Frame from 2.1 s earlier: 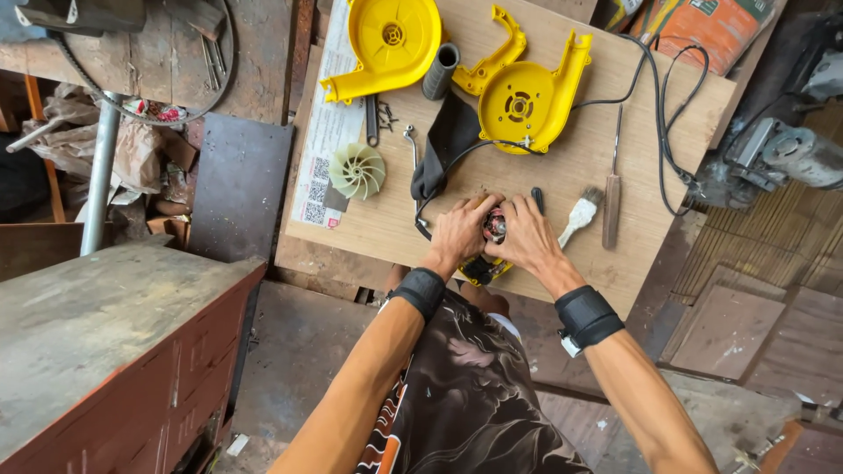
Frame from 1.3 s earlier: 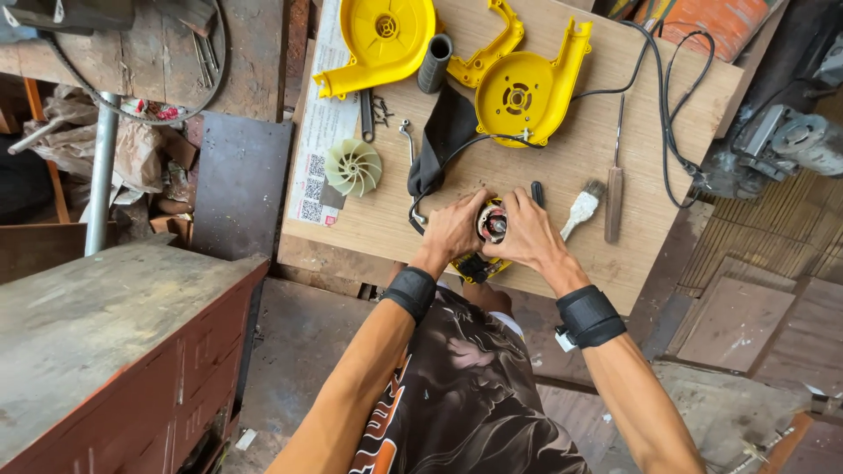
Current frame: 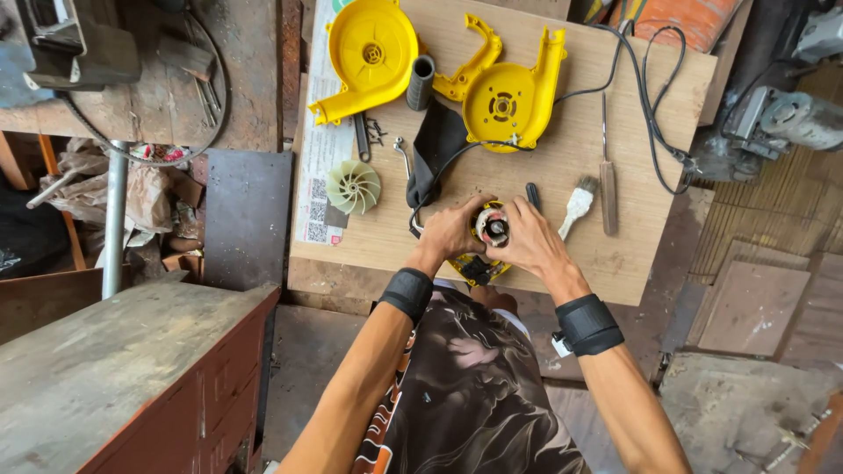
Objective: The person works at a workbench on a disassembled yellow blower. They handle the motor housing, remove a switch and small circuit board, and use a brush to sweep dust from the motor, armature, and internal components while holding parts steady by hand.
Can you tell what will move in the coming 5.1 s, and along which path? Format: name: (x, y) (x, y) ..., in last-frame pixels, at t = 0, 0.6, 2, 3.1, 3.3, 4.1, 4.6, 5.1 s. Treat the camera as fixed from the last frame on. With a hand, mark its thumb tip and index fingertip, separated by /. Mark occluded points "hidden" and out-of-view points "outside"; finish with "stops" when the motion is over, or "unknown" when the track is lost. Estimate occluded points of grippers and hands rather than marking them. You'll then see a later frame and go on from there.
yellow motor housing with motor: (487, 245) (494, 242) (499, 236) (500, 223) (498, 220) (490, 202) (487, 205) (484, 207)
long wooden-handled screwdriver: (607, 170) (607, 170) (607, 170) (607, 170) (602, 162) (635, 243) (596, 261) (585, 248)
left hand: (484, 251)/(489, 195) (496, 245)/(499, 202) (509, 242)/(506, 203) (502, 230)/(488, 198) (502, 223)/(485, 193) (490, 265)/(494, 250) (514, 249)/(508, 212) (514, 249)/(512, 213)
right hand: (491, 247)/(506, 213) (547, 248)/(555, 222) (533, 256)/(530, 246) (582, 198)/(584, 191) (597, 201)/(617, 187) (687, 293)/(680, 264) (622, 286)/(622, 264) (620, 250)/(610, 243)

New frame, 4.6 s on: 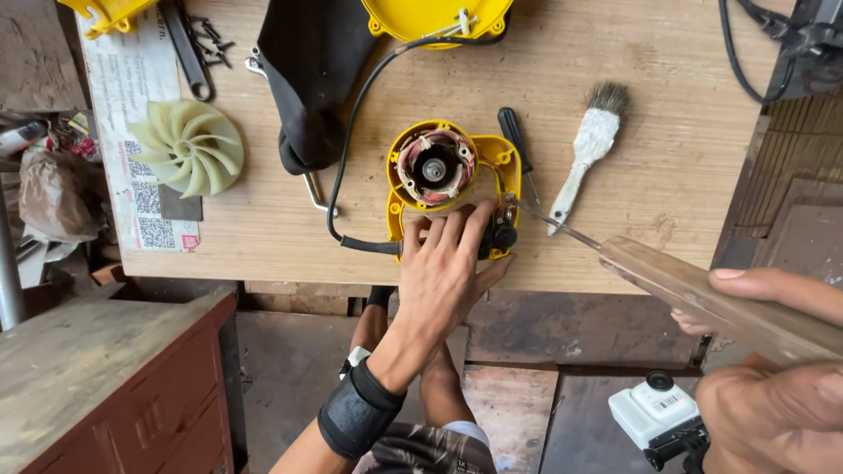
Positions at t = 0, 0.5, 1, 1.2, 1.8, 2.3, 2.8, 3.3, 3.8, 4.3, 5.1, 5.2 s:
yellow motor housing with motor: (448, 182) (442, 187) (443, 185) (443, 185) (445, 190) (441, 192) (443, 199) stops
long wooden-handled screwdriver: (659, 270) (638, 271) (648, 269) (646, 268) (631, 263) (634, 267) (627, 290) (627, 292) (616, 289) (625, 307) (646, 310) (637, 305)
left hand: (503, 256)/(485, 194) (503, 257)/(494, 195) (506, 255)/(497, 193) (503, 261)/(498, 193) (506, 274)/(495, 198) (503, 276)/(495, 200) (498, 269)/(496, 203) (504, 269)/(499, 202) (506, 257)/(495, 202) (504, 245)/(497, 205) stops
right hand: (732, 351)/(724, 292) (777, 338)/(718, 278) (774, 329)/(731, 263) (751, 346)/(722, 274) (716, 303)/(763, 270) (682, 327)/(738, 275) (685, 334)/(726, 284) (666, 332)/(728, 223) (679, 315)/(717, 243) (644, 335)/(712, 295) (678, 332)/(753, 239) (676, 359)/(707, 296)

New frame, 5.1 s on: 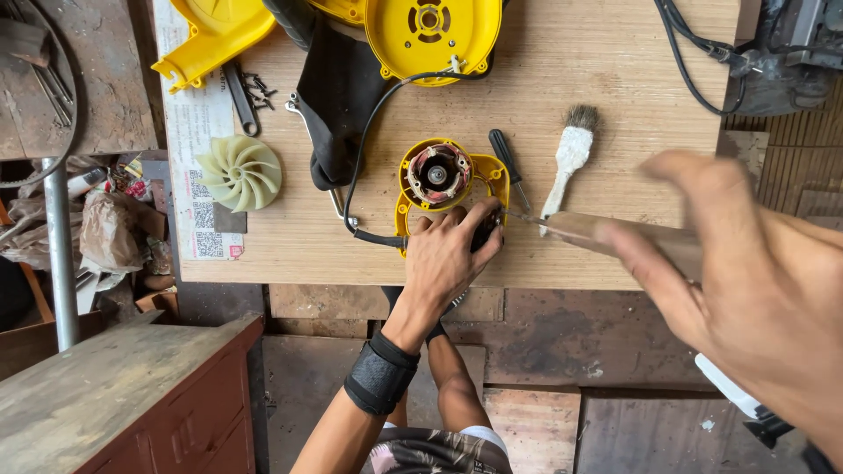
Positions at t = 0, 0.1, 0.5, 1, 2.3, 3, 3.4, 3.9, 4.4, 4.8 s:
yellow motor housing with motor: (448, 191) (446, 190) (448, 191) (448, 192) (457, 189) (469, 189) (469, 189) (469, 189) (469, 189) (455, 199)
long wooden-handled screwdriver: (589, 233) (579, 226) (568, 230) (592, 217) (680, 219) (696, 160) (721, 173) (633, 150) (610, 147) (610, 147)
white paintbrush: (570, 158) (570, 158) (570, 158) (570, 158) (570, 158) (570, 158) (570, 158) (570, 158) (570, 158) (616, 201)
small silver screw: hidden hidden hidden hidden hidden hidden (502, 139) (574, 76) stops
left hand: (500, 230)/(492, 200) (499, 229)/(492, 198) (499, 230)/(491, 200) (492, 256)/(492, 200) (492, 214)/(501, 194) (522, 235)/(523, 216) (563, 167)/(559, 132) (487, 248)/(491, 222) (439, 272)/(430, 245) (483, 281)/(461, 229)
right hand: (622, 258)/(652, 175) (621, 278)/(628, 218) (621, 264)/(584, 201) (600, 270)/(616, 158) (732, 295)/(743, 266) (712, 205)/(726, 210) (738, 225)/(755, 227) (616, 217)/(632, 223) (586, 234)/(559, 211) (630, 230)/(667, 211)

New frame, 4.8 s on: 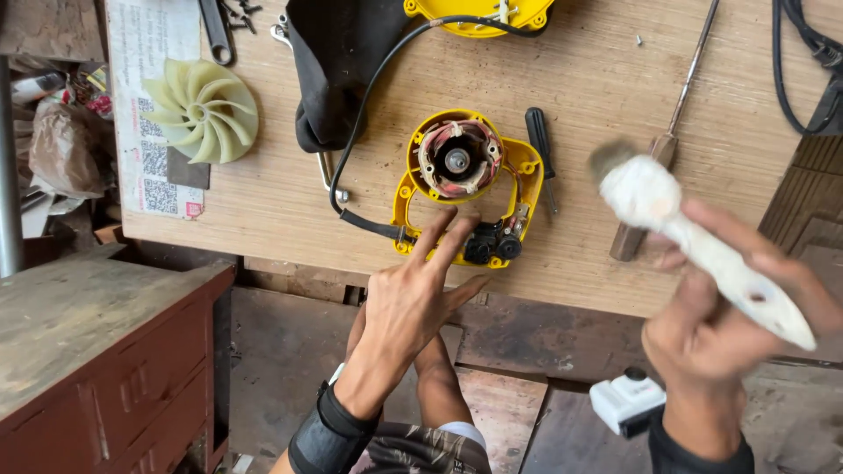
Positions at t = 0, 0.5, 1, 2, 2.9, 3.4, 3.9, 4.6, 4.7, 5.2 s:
white paintbrush: (672, 221) (630, 249) (585, 276) (577, 180) stops
black trigger switch: (482, 242) (482, 242) (482, 242) (482, 242) (494, 251) (490, 262) (483, 252) (488, 261) (490, 264) (499, 272)
small green circuit board with dial: (514, 234) (514, 234) (514, 234) (514, 234) (528, 237) (538, 246) (525, 231) (537, 245) (540, 247) (532, 247)
left hand: (482, 281)/(466, 217) (465, 274)/(473, 220) (469, 272)/(475, 217) (461, 267)/(454, 219) (484, 274)/(483, 218) (481, 289)/(484, 226) (484, 287)/(480, 221) (487, 293)/(482, 227) (489, 296)/(483, 231) (497, 305)/(492, 238)
right hand: (682, 262)/(743, 250) (625, 267)/(680, 240) (597, 311)/(630, 283) (523, 254)/(536, 229) (530, 245)/(543, 218) (542, 255)/(559, 226) (522, 241)/(537, 210) (552, 254)/(568, 218) (552, 255)/(564, 218) (547, 252)/(559, 216)

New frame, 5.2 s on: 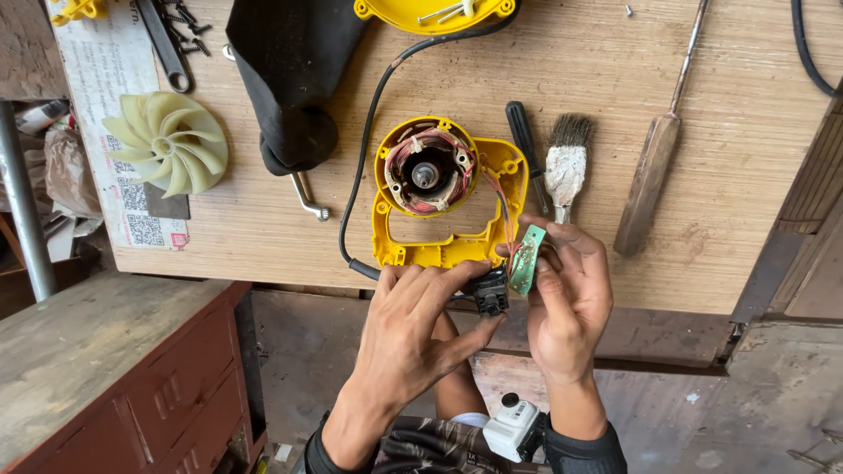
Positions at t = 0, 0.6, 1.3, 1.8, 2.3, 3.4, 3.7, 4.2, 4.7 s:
white paintbrush: (565, 178) (565, 178) (568, 182) (584, 192) (645, 304) (598, 307) (628, 341) (584, 319) (563, 305)
black trigger switch: (490, 292) (466, 290) (445, 285) (445, 284) (439, 278) (437, 274) (439, 277) (438, 270) (435, 270)
small green circuit board with dial: (526, 261) (511, 268) (477, 258) stops
left hand: (492, 326)/(478, 261) (498, 318)/(466, 253) (474, 309)/(445, 265) (474, 300)/(445, 260) (448, 295)/(439, 256) (452, 302)/(433, 243) (445, 306)/(432, 245) (442, 301)/(432, 238) (439, 302)/(429, 239)
right hand: (543, 263)/(553, 224) (526, 267)/(541, 228) (552, 275)/(564, 247) (585, 270)/(614, 248) (683, 341)/(738, 322) (600, 328)/(648, 307) (606, 335)/(625, 311) (557, 308)/(568, 290) (543, 295)/(553, 278)

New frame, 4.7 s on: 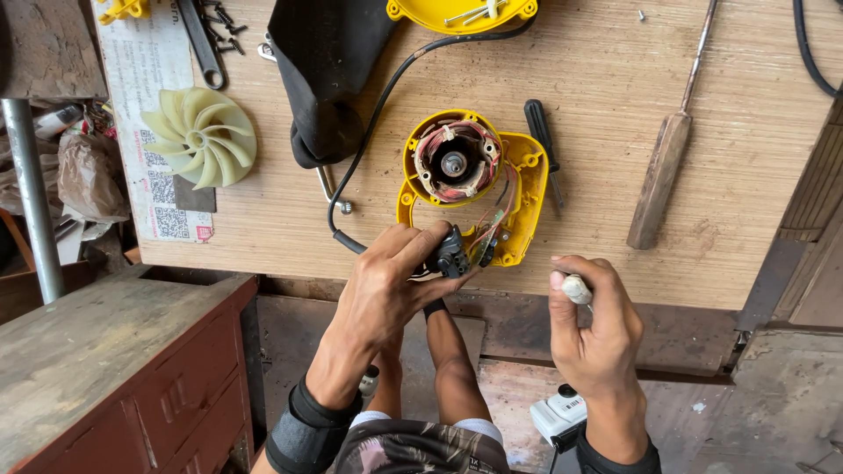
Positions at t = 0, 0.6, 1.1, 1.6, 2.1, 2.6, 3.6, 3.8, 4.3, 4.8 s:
white paintbrush: (574, 287) (528, 265) (551, 290) (558, 296) (550, 308) (561, 308) (600, 323) (617, 289) (608, 277) (589, 289)
black trigger switch: (449, 253) (447, 246) (442, 249) (436, 268) (446, 272) (459, 277) (452, 284) (448, 276) (450, 267) (456, 269)
small green circuit board with dial: (490, 240) (491, 238) (495, 247) (488, 250) (493, 252) (509, 254) (486, 259) (486, 251) (481, 239) (483, 248)
left hand: (452, 286)/(443, 222) (458, 277)/(442, 211) (465, 282)/(441, 224) (467, 287)/(466, 233) (483, 285)/(485, 236) (500, 284)/(502, 236) (485, 284)/(488, 237) (477, 274)/(484, 236) (475, 271)/(468, 225) (470, 271)/(470, 228)
right hand: (555, 277)/(565, 260) (505, 256)/(515, 224) (513, 257)/(529, 240) (510, 257)/(529, 242) (490, 284)/(516, 243) (515, 276)/(534, 237) (582, 344)/(659, 325) (608, 314)/(683, 304) (584, 285)/(642, 283) (562, 294)/(612, 283)

